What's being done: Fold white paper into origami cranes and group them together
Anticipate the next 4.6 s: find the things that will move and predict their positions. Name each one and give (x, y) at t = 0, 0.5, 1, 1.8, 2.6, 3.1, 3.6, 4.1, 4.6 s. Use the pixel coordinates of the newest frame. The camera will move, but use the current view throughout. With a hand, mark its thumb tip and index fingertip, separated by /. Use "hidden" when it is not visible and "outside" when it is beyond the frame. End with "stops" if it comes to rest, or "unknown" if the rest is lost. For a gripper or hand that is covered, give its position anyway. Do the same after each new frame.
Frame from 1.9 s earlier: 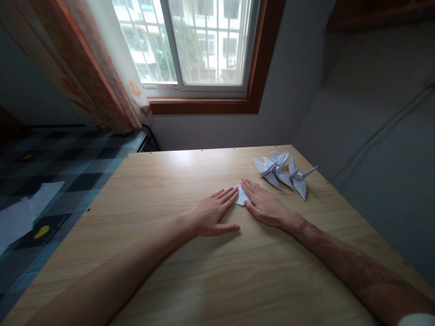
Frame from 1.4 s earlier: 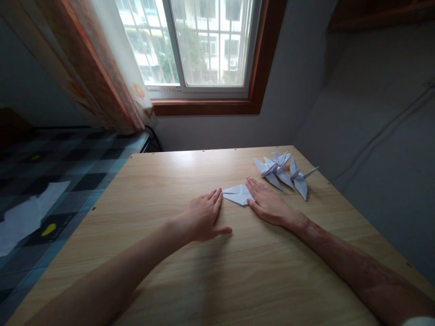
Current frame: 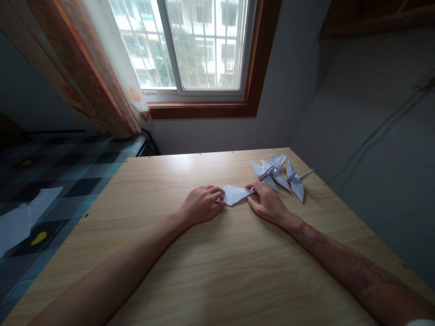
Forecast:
partly folded white origami paper: (233, 195) (232, 196) (231, 199) (232, 199) (232, 197) (233, 205) (237, 211) (237, 223) (238, 231)
left hand: (225, 203)/(224, 201) (228, 206)/(226, 201) (228, 203)/(225, 205) (226, 201)/(229, 202) (228, 208)/(231, 205) (230, 190)/(227, 201) (236, 205)/(235, 210) (238, 203)/(241, 208) (240, 205)/(244, 209)
right hand: (250, 197)/(247, 191) (247, 199)/(245, 197) (244, 200)/(242, 203) (245, 200)/(243, 204) (243, 205)/(239, 204) (246, 194)/(247, 192) (250, 188)/(246, 190) (241, 197)/(246, 207) (243, 198)/(245, 205)

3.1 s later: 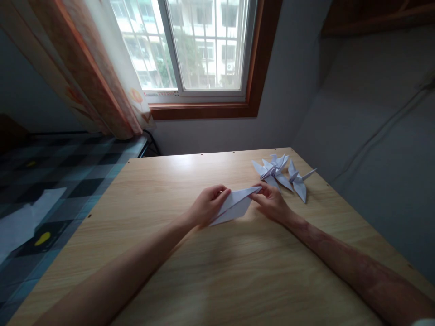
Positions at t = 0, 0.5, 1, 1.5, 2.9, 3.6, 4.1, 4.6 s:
partly folded white origami paper: (235, 205) (239, 211) (239, 223) (240, 231) (244, 217) (248, 222) stops
left hand: (232, 190)/(229, 201) (239, 205)/(237, 210) (240, 203)/(243, 207) (243, 205)/(246, 209) (238, 197)/(235, 205) stops
right hand: (248, 193)/(249, 192) (252, 188)/(247, 190) (243, 197)/(248, 207) (246, 198)/(247, 205) (243, 205)/(233, 199) (243, 204)/(236, 202) stops

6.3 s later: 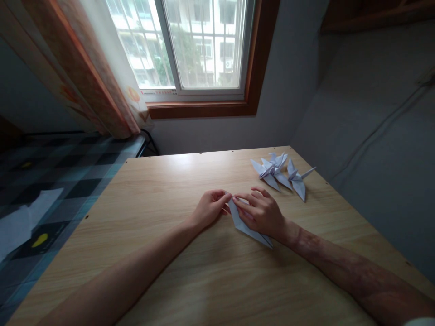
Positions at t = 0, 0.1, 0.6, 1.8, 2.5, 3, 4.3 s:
partly folded white origami paper: (243, 224) (243, 224) (243, 223) (241, 211) (242, 211) (239, 208) (227, 208)
left hand: (235, 195)/(233, 204) (233, 194)/(233, 203) (234, 194)/(232, 203) (230, 188)/(229, 196) (231, 190)/(233, 195) (225, 185)/(230, 191) (222, 183)/(219, 177)
right hand: (240, 207)/(230, 201) (240, 207)/(231, 202) (240, 208)/(230, 203) (239, 200)/(241, 203) (240, 202)/(240, 202) (240, 201)/(240, 199) (239, 206)/(236, 197)

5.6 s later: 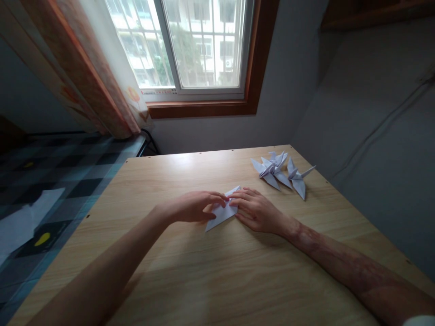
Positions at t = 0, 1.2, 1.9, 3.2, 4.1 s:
partly folded white origami paper: (224, 209) (233, 203) stops
left hand: (213, 217)/(227, 210) (229, 207)/(228, 211) (232, 214)/(231, 214) (228, 206)/(223, 209) (228, 205)/(222, 209)
right hand: (238, 216)/(228, 208) (238, 204)/(238, 208) (239, 214)/(240, 212) (240, 206)/(243, 205) (243, 206)/(241, 207)

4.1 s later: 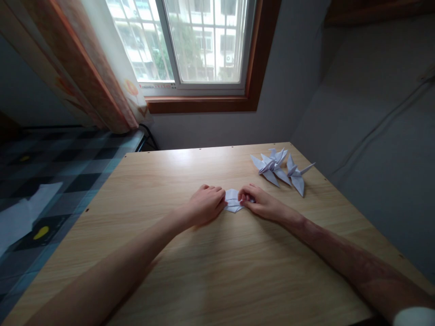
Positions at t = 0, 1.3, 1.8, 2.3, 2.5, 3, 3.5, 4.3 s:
left hand: (227, 201)/(221, 204) (224, 204)/(225, 207) (234, 208)/(227, 203) (235, 220)/(231, 200) (228, 208)/(234, 196) (226, 216)/(229, 206) (222, 207)/(228, 203) (229, 207)/(227, 208)
right hand: (242, 202)/(240, 202) (247, 206)/(236, 204) (247, 212)/(236, 211) (248, 211)/(238, 209) (248, 213)/(237, 209) (242, 208)/(235, 205) (240, 207)/(233, 204) (235, 210)/(231, 203)

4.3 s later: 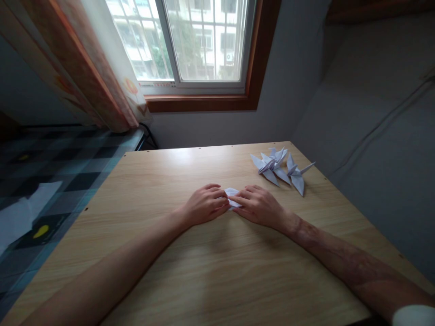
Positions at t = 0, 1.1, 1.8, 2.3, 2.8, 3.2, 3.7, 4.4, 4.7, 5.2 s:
left hand: (229, 206)/(226, 207) (227, 199)/(222, 202) (227, 199)/(221, 201) (226, 199)/(220, 201) (220, 201)/(222, 200) (222, 206)/(232, 200) (226, 198)/(225, 195) (227, 206)/(228, 198) stops
right hand: (235, 210)/(230, 202) (237, 200)/(238, 201) (241, 199)/(237, 202) (241, 200)/(235, 204) (244, 201)/(234, 204) (243, 203)/(230, 199) (238, 200)/(233, 199) (236, 206)/(237, 204) (238, 206)/(239, 205) (239, 203)/(235, 192)

